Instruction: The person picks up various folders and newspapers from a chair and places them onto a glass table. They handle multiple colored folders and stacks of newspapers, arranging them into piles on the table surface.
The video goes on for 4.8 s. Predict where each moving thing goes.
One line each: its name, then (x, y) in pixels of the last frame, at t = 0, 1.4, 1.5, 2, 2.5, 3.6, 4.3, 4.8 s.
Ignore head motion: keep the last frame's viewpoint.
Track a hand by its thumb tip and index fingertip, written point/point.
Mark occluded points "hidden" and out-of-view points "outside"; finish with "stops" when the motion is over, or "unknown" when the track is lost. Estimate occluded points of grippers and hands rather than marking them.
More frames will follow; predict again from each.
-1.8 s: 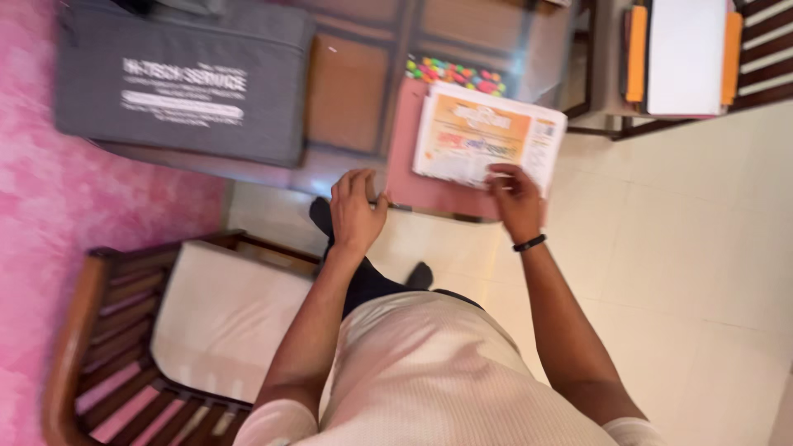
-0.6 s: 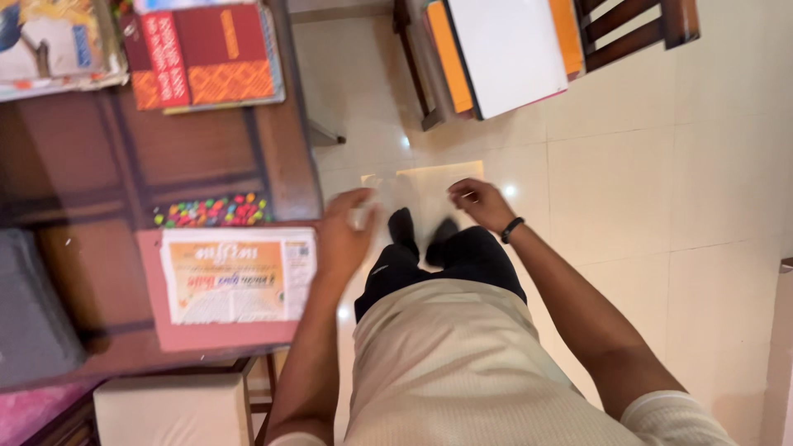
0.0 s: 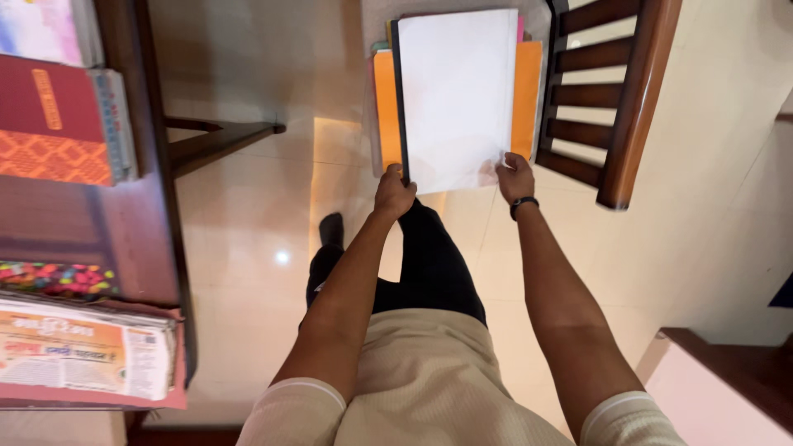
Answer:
white folder with black spine: (457, 102) outside outside outside outside outside outside outside
newspaper stack with pink folder: (81, 353) (81, 353) (81, 353) (31, 306) (46, 293) (37, 305) (33, 314) (33, 314)
book stack with red and orange cover: (59, 121) (59, 121) (59, 121) (59, 121) (59, 121) (59, 121) (59, 121) outside
left hand: (414, 183)/(398, 165) outside outside outside outside outside outside outside
right hand: (496, 163)/(506, 153) (0, 292)/outside outside outside outside outside outside (61, 136)/(70, 102)

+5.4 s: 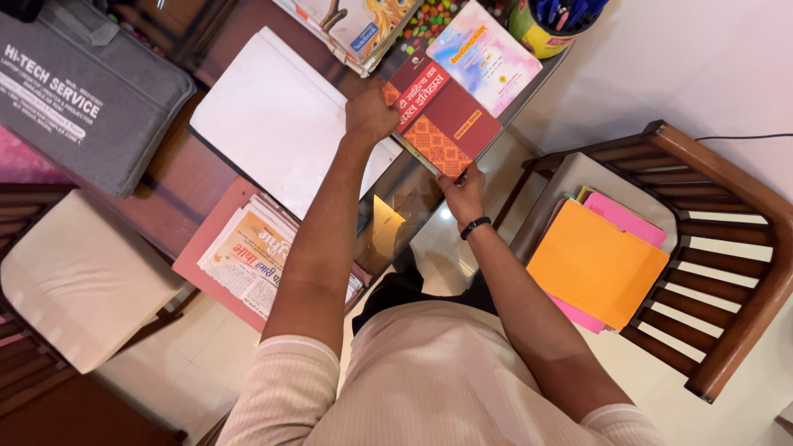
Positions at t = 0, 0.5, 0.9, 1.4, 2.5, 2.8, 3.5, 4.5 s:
orange folder: (597, 264) (597, 264) (597, 264) (573, 258) (550, 221) (362, 174) (279, 122) (320, 138)
book stack with red and orange cover: (437, 118) (414, 111) stops
left hand: (394, 106)/(384, 85) (411, 112)/(402, 88) (516, 270)/(517, 259) (513, 279)/(503, 265) (458, 251)/(449, 233) (258, 185)/(237, 165) (196, 112)/(168, 90) (507, 264)/(509, 254)
right hand: (438, 174)/(450, 162) (481, 203)/(490, 188) (579, 278)/(578, 275) (610, 301)/(618, 294) (578, 296)/(590, 287) (426, 266)/(421, 259) (327, 199)/(332, 206) (549, 267)/(543, 267)

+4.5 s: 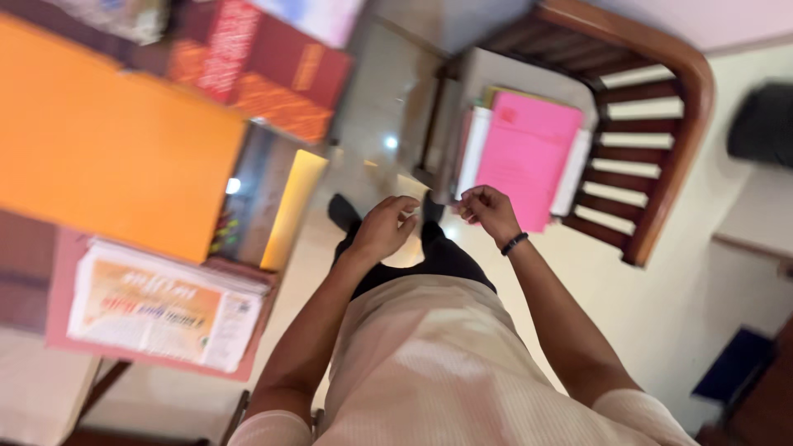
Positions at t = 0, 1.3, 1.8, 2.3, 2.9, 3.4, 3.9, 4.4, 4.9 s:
bright pink folder: (527, 159) (519, 156) (414, 140) (50, 161) (36, 157) outside (319, 191) stops
white folder with black spine: (473, 149) (473, 149) (473, 149) (473, 149) (473, 149) (473, 149) (473, 149) (498, 158) (501, 165)
left hand: (415, 218)/(416, 204) (478, 201)/(459, 188) (356, 238)/(346, 218) (99, 258)/(77, 250) (90, 231)/(46, 235) (93, 227)/(55, 238) (379, 224)/(375, 210) (447, 152)/(450, 135) (465, 146)/(462, 132)
right hand: (470, 197)/(465, 199) (558, 207)/(558, 194) (475, 222)/(472, 198) (201, 155)/(182, 120) (176, 128)/(167, 114) (168, 151)/(152, 123) (435, 210)/(430, 209) (491, 215)/(486, 212) (493, 219)/(488, 218)

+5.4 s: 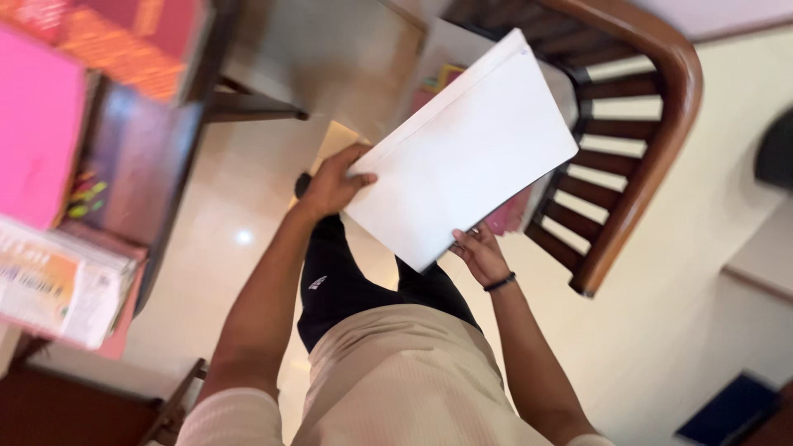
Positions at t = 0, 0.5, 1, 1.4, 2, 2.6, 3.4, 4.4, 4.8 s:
white folder with black spine: (461, 151) (81, 154) outside outside outside outside outside outside hidden
dark pink folder: (508, 216) (508, 216) (508, 216) (508, 216) (508, 216) (496, 175) (502, 184) (102, 90) (10, 42)
left hand: (376, 178)/(378, 154) (121, 240)/(105, 224) (31, 176)/outside (36, 181)/outside (224, 250)/(221, 231) (443, 221)/(440, 202) (453, 219)/(448, 206) (75, 222)/(58, 205) (14, 155)/outside
right hand: (458, 232)/(461, 218) (246, 211)/(245, 180) (118, 84)/(102, 52) (104, 97)/(101, 65) (303, 222)/(308, 219) (517, 237)/(522, 231) (529, 236)/(533, 228) (211, 163)/(196, 134) (92, 45)/(65, 2)

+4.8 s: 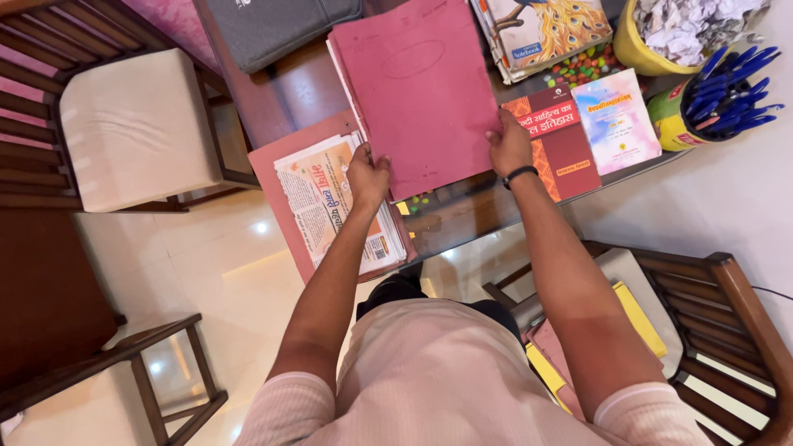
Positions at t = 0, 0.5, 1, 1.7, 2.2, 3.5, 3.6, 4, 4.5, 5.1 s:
dark pink folder: (418, 97) (415, 100) (433, 220) (433, 220) (433, 220) (433, 220) (433, 220) hidden hidden hidden
dusty pink folder with handwriting: (551, 347) (551, 347) (551, 347) (588, 320) (575, 321) (529, 200) (497, 168) (431, 95) (422, 92) (422, 232)
left hand: (386, 157)/(374, 146) (385, 163)/(357, 140) (570, 291)/(574, 273) (568, 295)/(578, 283) (578, 290)/(583, 283) (470, 237)/(465, 228) (444, 217)/(437, 210) (403, 143)/(390, 138) (403, 140)/(378, 130) (546, 280)/(546, 270)
right hand: (489, 130)/(500, 107) (487, 139)/(498, 116) (571, 318)/(570, 313) (560, 360)/(553, 356) (561, 351)/(559, 351) (581, 257)/(594, 235) (552, 220)/(562, 195) (494, 117)/(495, 87) (484, 114)/(494, 86) (546, 280)/(544, 275)

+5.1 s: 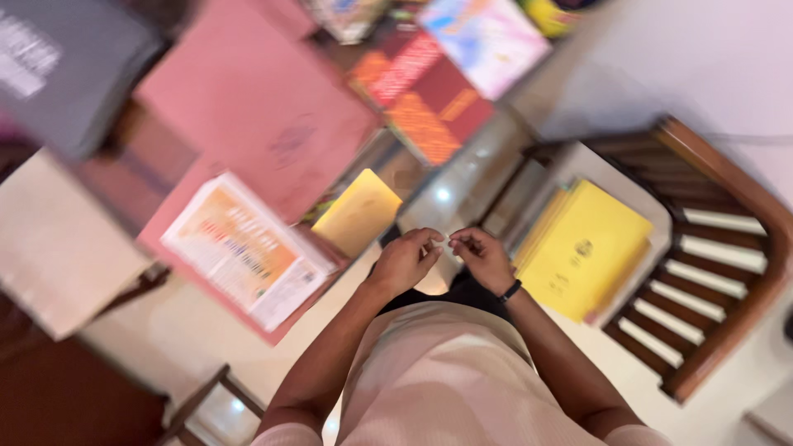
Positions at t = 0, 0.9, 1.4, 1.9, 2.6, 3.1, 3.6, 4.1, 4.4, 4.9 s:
yellow folder with tree logo: (582, 250) (551, 259) (564, 251) (583, 233) (320, 125) (275, 113) (274, 111) (275, 120) stops
left hand: (439, 253)/(438, 241) (531, 298)/(518, 275) (537, 282)/(530, 268) (522, 283)/(516, 269) (310, 249)/(294, 231) (274, 207)/(246, 192) (287, 205)/(257, 193) (295, 228)/(283, 218) (443, 252)/(440, 239) (538, 253)/(532, 245)
right hand: (454, 244)/(451, 239) (595, 310)/(603, 303) (604, 305)/(609, 297) (609, 316)/(619, 304) (419, 173)/(414, 143) (358, 119)/(351, 89) (360, 124)/(356, 101) (390, 169)/(388, 159) (483, 245)/(479, 240) (587, 275)/(583, 273)

